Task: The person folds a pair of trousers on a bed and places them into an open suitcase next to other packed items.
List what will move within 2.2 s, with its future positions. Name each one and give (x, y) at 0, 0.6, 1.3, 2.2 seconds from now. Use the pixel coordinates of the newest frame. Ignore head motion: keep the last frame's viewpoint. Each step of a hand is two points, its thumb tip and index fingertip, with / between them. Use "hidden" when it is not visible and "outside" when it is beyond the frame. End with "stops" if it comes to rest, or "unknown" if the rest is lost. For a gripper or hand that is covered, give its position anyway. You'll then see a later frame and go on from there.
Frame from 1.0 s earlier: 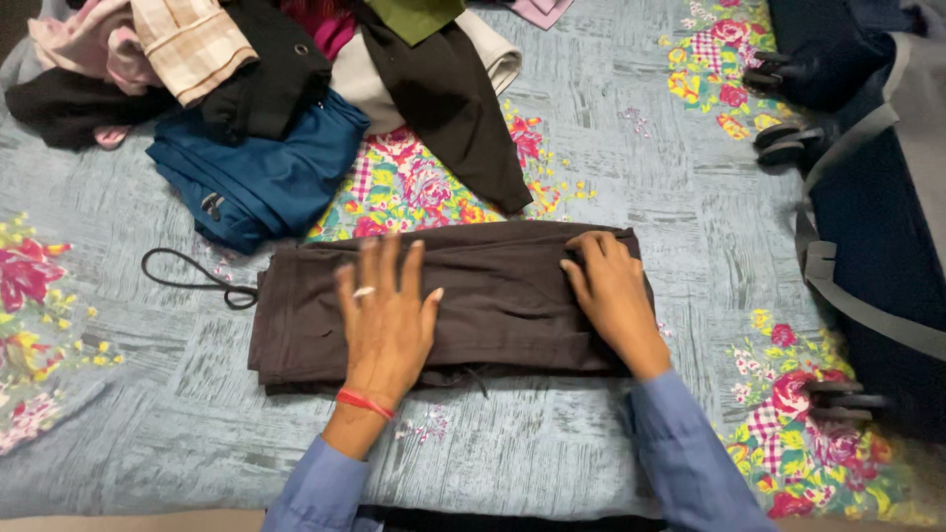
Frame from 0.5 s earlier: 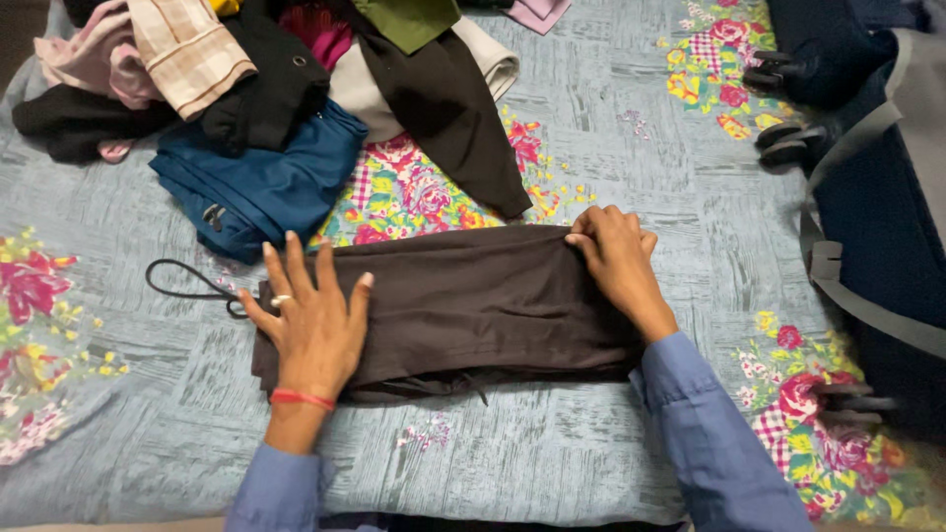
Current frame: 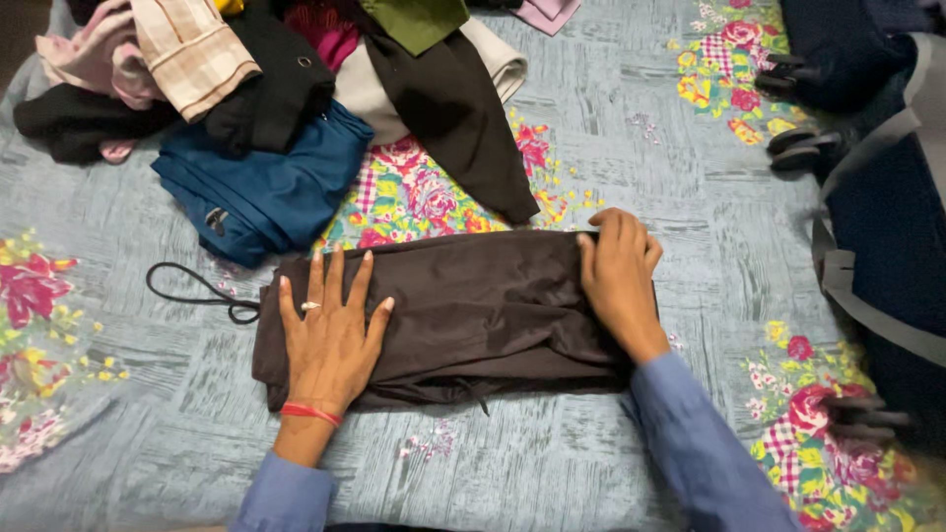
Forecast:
left hand: (388, 301)/(367, 249) (396, 338)/(390, 303) (409, 316)/(407, 297) (539, 320)/(500, 255)
right hand: (577, 243)/(591, 220) (566, 368)/(582, 330) (607, 287)/(607, 268) (556, 300)/(591, 250)

